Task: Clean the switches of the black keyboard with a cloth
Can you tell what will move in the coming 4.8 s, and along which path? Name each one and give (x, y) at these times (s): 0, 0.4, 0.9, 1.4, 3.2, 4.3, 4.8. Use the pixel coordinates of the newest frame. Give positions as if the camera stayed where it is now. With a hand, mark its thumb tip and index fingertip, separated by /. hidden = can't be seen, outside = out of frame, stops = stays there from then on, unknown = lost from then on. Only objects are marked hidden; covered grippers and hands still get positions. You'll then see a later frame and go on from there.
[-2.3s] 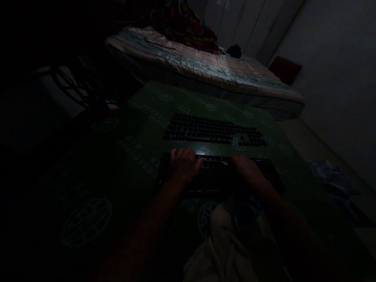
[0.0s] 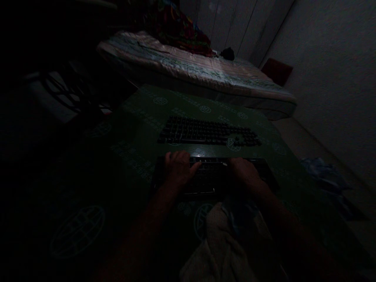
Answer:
small blue cloth: (241, 208) (240, 210) (239, 209) (239, 205) (235, 203) (226, 212) (227, 210)
right hand: (232, 169)/(230, 171) (234, 170)/(231, 172) (230, 171)/(229, 172) (238, 168)/(237, 170) (238, 173)/(235, 173) (236, 226)/(227, 219) (235, 228)/(226, 219)

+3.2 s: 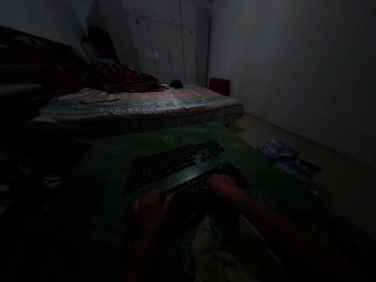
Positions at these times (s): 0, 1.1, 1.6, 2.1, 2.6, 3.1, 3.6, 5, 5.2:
small blue cloth: (219, 219) (216, 232) (215, 230) (217, 227) (219, 223) (221, 214) (221, 212) (219, 218) (220, 218)
right hand: (211, 189)/(210, 190) (228, 242)/(219, 239) (226, 245)/(217, 240) unknown

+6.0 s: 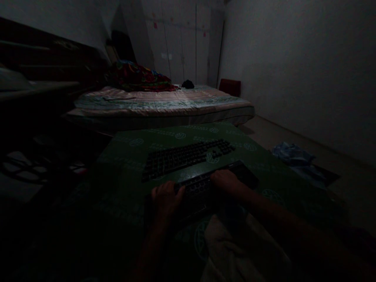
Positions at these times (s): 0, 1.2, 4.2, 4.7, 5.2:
small blue cloth: (231, 213) (233, 210) (231, 209) (233, 212) (224, 221)
right hand: (215, 183)/(215, 184) (219, 184)/(218, 186) (213, 215)/(211, 218) (216, 218)/(213, 219) (222, 221)/(216, 227)

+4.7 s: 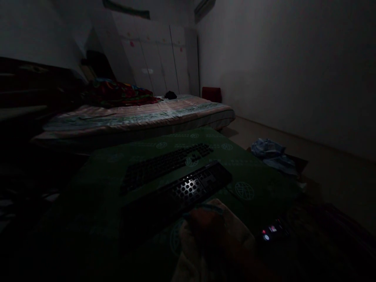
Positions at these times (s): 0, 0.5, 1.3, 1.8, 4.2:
small blue cloth: (209, 210) (197, 220) (186, 224) (181, 220) hidden
beige towel: (204, 247) (204, 247) (204, 247) (204, 247) (189, 226)
right hand: (192, 219)/(190, 221) (194, 220)/(190, 227) (186, 224)/(183, 221) (178, 218)/(178, 214) (186, 240)/(186, 231)

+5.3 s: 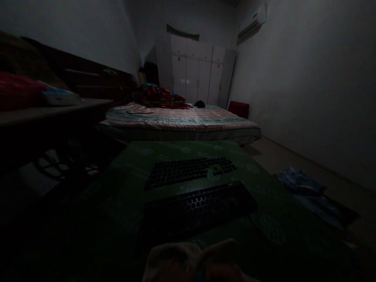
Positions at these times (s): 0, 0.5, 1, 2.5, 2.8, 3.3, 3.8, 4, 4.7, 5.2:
small blue cloth: (199, 268) hidden hidden (203, 227) (187, 229) (185, 229) (171, 229) (167, 227) stops
beige towel: (197, 261) hidden hidden (197, 281) stops

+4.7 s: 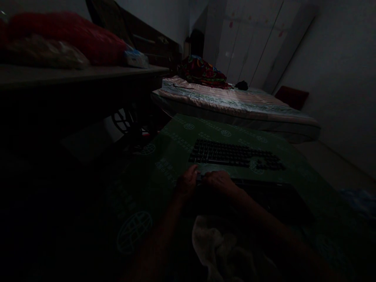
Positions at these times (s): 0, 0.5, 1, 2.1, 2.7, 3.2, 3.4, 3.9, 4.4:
small blue cloth: (209, 193) (209, 193) (210, 194) (226, 197) (228, 204) (229, 200) stops
left hand: (196, 172)/(199, 167) (196, 171)/(199, 167) (197, 171)/(199, 167) (224, 192)/(227, 187) (231, 197)/(229, 196) (231, 199)/(228, 194) (231, 195)/(228, 193) (231, 194)/(228, 195) (233, 194)/(228, 196)
right hand: (208, 184)/(207, 185) (207, 183)/(206, 185) (208, 182)/(205, 183) (231, 188)/(223, 186) (234, 196)/(227, 194) (230, 198)/(225, 200) (228, 199)/(223, 200) (235, 200)/(230, 203) (235, 205)/(229, 196)

